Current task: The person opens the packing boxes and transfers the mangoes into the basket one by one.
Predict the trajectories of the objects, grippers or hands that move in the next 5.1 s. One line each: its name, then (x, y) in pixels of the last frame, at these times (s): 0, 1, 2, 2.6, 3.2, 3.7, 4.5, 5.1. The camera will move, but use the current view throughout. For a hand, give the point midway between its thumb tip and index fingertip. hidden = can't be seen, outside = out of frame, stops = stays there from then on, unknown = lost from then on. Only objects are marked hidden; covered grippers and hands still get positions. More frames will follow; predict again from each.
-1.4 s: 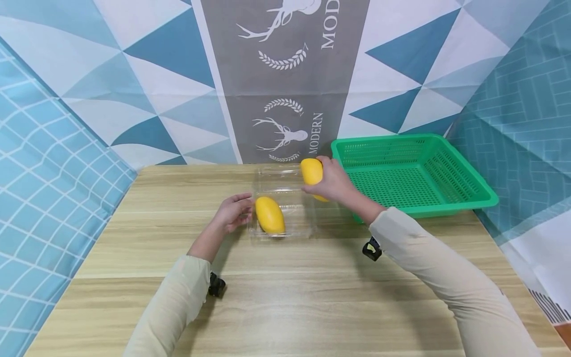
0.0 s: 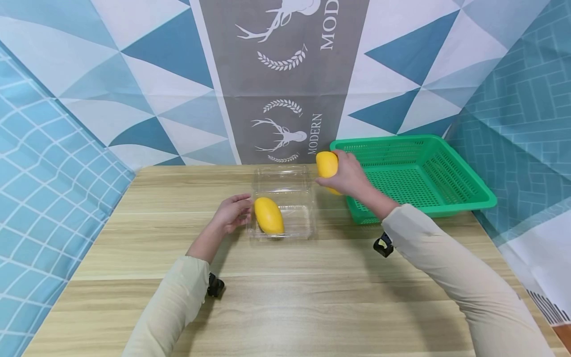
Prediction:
yellow mango: (330, 173) (344, 169) (355, 170) (360, 173) (365, 175) (362, 178) stops
right hand: (321, 165) (336, 162) (349, 162) (353, 164) (358, 168) (356, 170) stops

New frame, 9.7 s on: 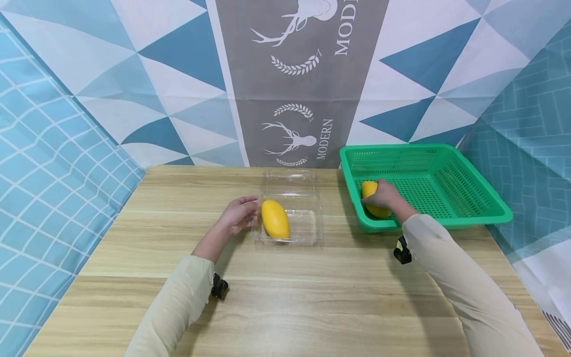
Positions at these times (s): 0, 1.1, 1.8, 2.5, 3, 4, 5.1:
right hand: (368, 191) (377, 180) (379, 173) (374, 173) (368, 171) (355, 171) (339, 172)

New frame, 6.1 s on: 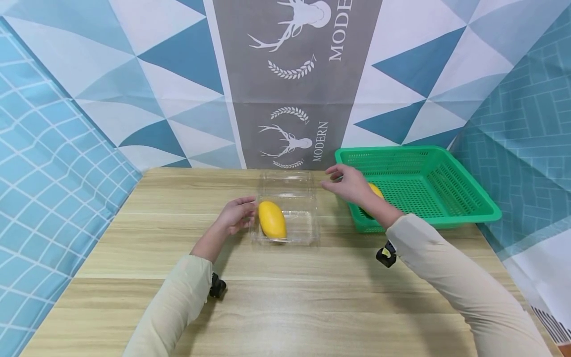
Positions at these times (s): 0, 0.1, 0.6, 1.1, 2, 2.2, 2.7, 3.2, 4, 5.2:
right hand: (319, 179) (318, 180) (312, 183) (304, 188) (296, 192) (295, 193) (291, 196) (288, 199) (281, 205) (269, 208)

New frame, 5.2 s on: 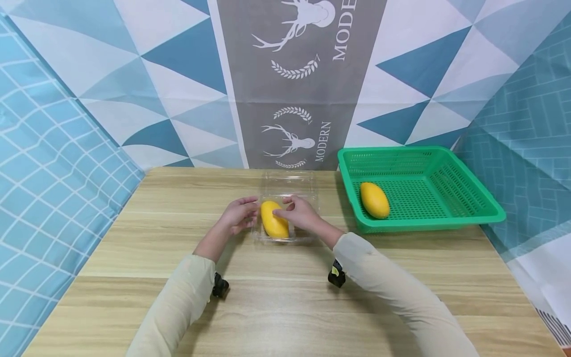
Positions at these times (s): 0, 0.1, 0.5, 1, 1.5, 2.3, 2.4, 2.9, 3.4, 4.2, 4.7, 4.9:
yellow mango: (275, 220) (275, 220) (275, 220) (275, 220) (275, 219) (274, 219) (274, 219) (278, 218) (280, 216) (287, 212) (292, 207) (294, 205)
right hand: (272, 208) (271, 209) (268, 209) (265, 210) (263, 210) (263, 212) (263, 212) (267, 210) (269, 209) (274, 202) (279, 198) (282, 196)

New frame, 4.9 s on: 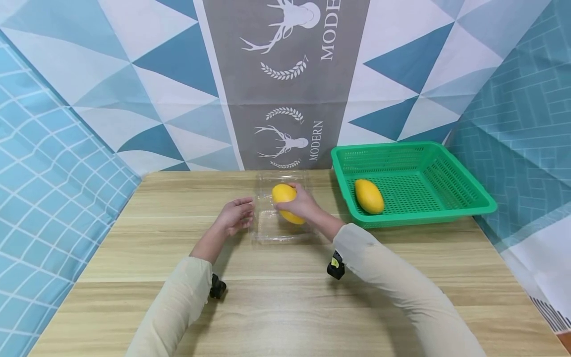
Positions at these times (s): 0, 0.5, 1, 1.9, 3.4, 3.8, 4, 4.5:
yellow mango: (288, 204) (293, 199) (298, 195) (306, 189) (322, 179) (330, 177) (332, 176) (334, 176)
right hand: (276, 195) (281, 191) (287, 185) (295, 179) (312, 169) (319, 166) (321, 165) (324, 165)

